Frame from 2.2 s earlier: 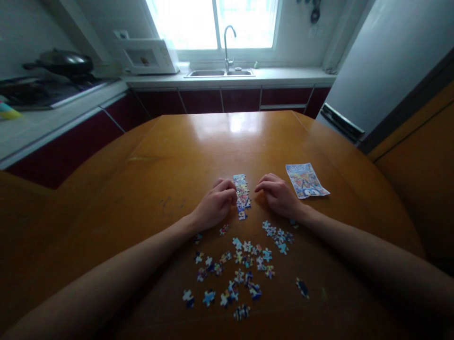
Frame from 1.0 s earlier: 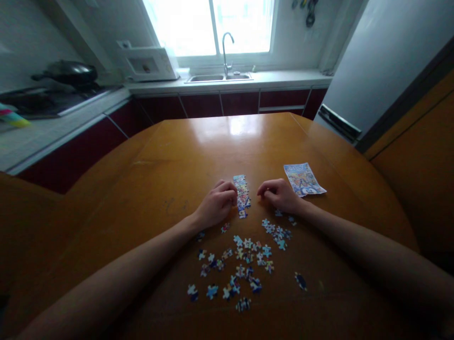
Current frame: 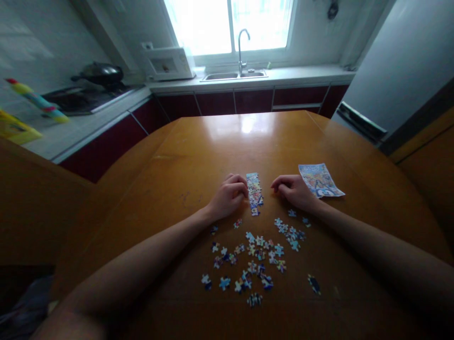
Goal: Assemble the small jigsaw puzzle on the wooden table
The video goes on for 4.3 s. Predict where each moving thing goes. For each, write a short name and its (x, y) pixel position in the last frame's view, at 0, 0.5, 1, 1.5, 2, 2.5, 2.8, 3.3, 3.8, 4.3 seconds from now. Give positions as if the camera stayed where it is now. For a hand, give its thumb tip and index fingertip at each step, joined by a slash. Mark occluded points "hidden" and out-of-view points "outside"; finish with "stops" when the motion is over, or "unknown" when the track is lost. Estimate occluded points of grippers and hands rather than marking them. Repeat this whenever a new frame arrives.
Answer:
white and dark blue jigsaw piece: (206, 280) (206, 280) (206, 280) (206, 280) (206, 280) hidden hidden hidden hidden (259, 201)
left hand: (243, 192)/(247, 200) (252, 208)/(262, 206) (225, 280)/(231, 283) (208, 256)/(209, 258) (212, 281)/(213, 292) (213, 279)/(208, 292) (215, 242)/(222, 247) (252, 208)/(255, 188) (260, 206)/(257, 185) (252, 211)/(257, 215)
right hand: (280, 188)/(272, 189) (280, 187)/(271, 189) (279, 188)/(271, 190) (280, 187)/(272, 189) (280, 188)/(272, 189) (280, 188)/(272, 188) (280, 187)/(272, 188) (271, 194)/(264, 195) (263, 211)/(261, 211) (262, 208)/(263, 210)

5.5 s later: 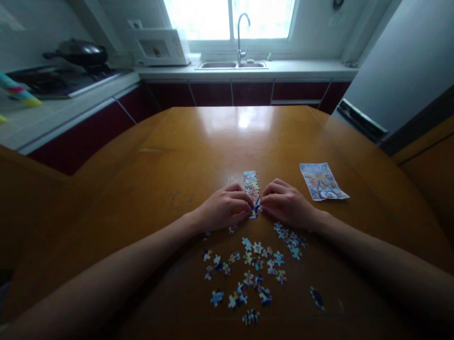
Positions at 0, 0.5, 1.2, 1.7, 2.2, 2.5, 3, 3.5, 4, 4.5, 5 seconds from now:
white and dark blue jigsaw piece: (258, 205) (257, 205) (258, 207) (263, 224) (264, 208) (260, 209) (268, 205) (273, 230) (271, 241) stops
blue and white patterned jigsaw piece: (218, 262) (218, 262) (218, 262) (218, 262) (218, 262) (218, 262) (218, 262) (218, 263) (253, 208) (260, 203) (258, 202)
left hand: (251, 212)/(255, 217) (251, 212)/(254, 217) (251, 213)/(254, 216) (251, 211)/(253, 213) (249, 200)/(249, 203) (250, 208)/(247, 212) (222, 261)/(224, 271) (219, 259)/(219, 272) (252, 211)/(247, 211) (264, 212)/(264, 196) (252, 203)/(254, 200)
right hand: (264, 208)/(262, 210) (262, 210)/(261, 212) (265, 209)/(263, 214) (269, 223)/(266, 228) (271, 208)/(266, 211) (268, 209)/(261, 211) (273, 203)/(269, 206) (277, 229)/(276, 232) (266, 220)/(262, 220) (264, 207)/(266, 206) (266, 210)/(263, 209)

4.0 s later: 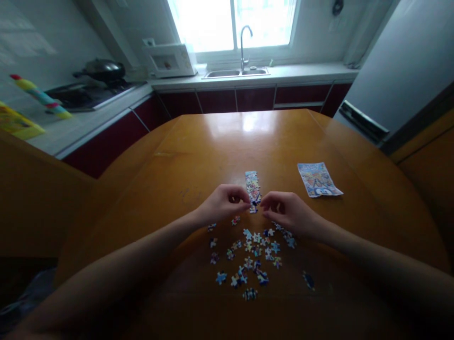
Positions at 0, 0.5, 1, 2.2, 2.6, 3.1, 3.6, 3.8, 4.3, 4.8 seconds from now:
left hand: (252, 205)/(248, 206) (262, 206)/(262, 193) (252, 199)/(253, 196) (244, 202)/(255, 209) (247, 204)/(258, 208) (246, 206)/(258, 209) (248, 208)/(259, 208) (247, 206)/(260, 207) (247, 204)/(254, 210) (248, 204)/(255, 209)
right hand: (264, 213)/(261, 213) (262, 202)/(264, 201) (263, 203)/(261, 203) (260, 208)/(258, 210) (260, 207)/(257, 210) (263, 206)/(263, 211) (264, 206)/(262, 211) (266, 199)/(264, 203) (262, 205)/(264, 206) (260, 204)/(264, 207)

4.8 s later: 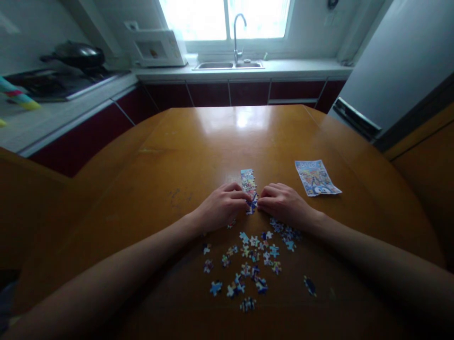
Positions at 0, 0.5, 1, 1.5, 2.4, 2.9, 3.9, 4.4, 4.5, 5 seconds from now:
white and dark blue jigsaw piece: (267, 235) (267, 235) (267, 235) (267, 235) (263, 204) (255, 202) stops
right hand: (257, 205)/(261, 207) (258, 205)/(256, 204) (268, 198)/(269, 200) (268, 231)/(270, 231) (264, 200)/(260, 201) (256, 202)/(255, 202) (257, 202)/(254, 204) (256, 203)/(253, 208) stops

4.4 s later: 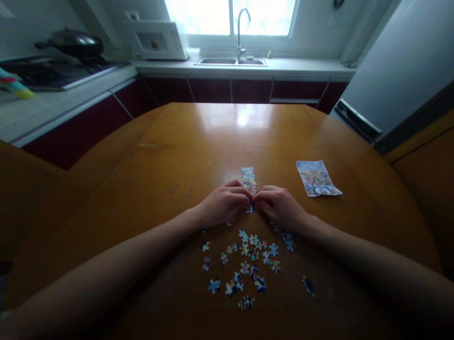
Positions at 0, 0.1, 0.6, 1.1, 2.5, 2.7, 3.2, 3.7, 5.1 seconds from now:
left hand: (245, 202)/(252, 210) (245, 201)/(253, 207) (247, 203)/(256, 209) (246, 203)/(257, 209) (239, 201)/(253, 207) (240, 201)/(253, 207) (244, 200)/(255, 204) (243, 202)/(255, 207) (236, 188)/(243, 190)
right hand: (257, 202)/(253, 207) (256, 201)/(253, 206) (256, 203)/(254, 207) (261, 205)/(259, 208) (265, 203)/(257, 210) (264, 202)/(258, 210) (260, 204)/(255, 207) (261, 204)/(256, 207) (282, 190)/(272, 195)

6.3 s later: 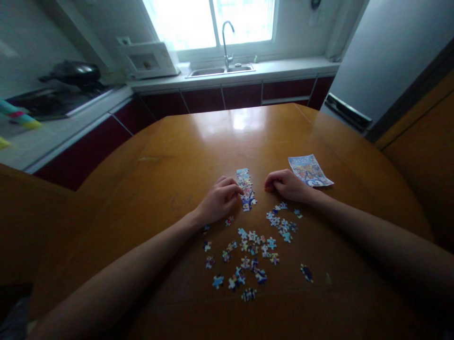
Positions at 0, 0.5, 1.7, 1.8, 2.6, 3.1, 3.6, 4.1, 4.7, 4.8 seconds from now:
white-tipped multicolored jigsaw piece: (207, 246) (207, 246) (207, 246) (207, 246) (239, 197) (241, 197) (242, 207) (243, 214) stops
left hand: (237, 193)/(245, 197) (224, 184)/(232, 185) (201, 235)/(202, 242) (205, 237)/(208, 242) (239, 204)/(239, 205) (247, 206)/(243, 196) (249, 218)/(244, 206) (251, 226)/(239, 216) (249, 230)/(241, 219) (248, 235)/(242, 219)
right hand: (276, 184)/(266, 190) (276, 185)/(268, 190) (275, 185)/(267, 190) (275, 185)/(267, 191) (276, 185)/(267, 190) (268, 186)/(259, 188) (250, 216)/(247, 216) (249, 219)/(250, 222) (248, 225)/(251, 228) (251, 225)/(252, 228)

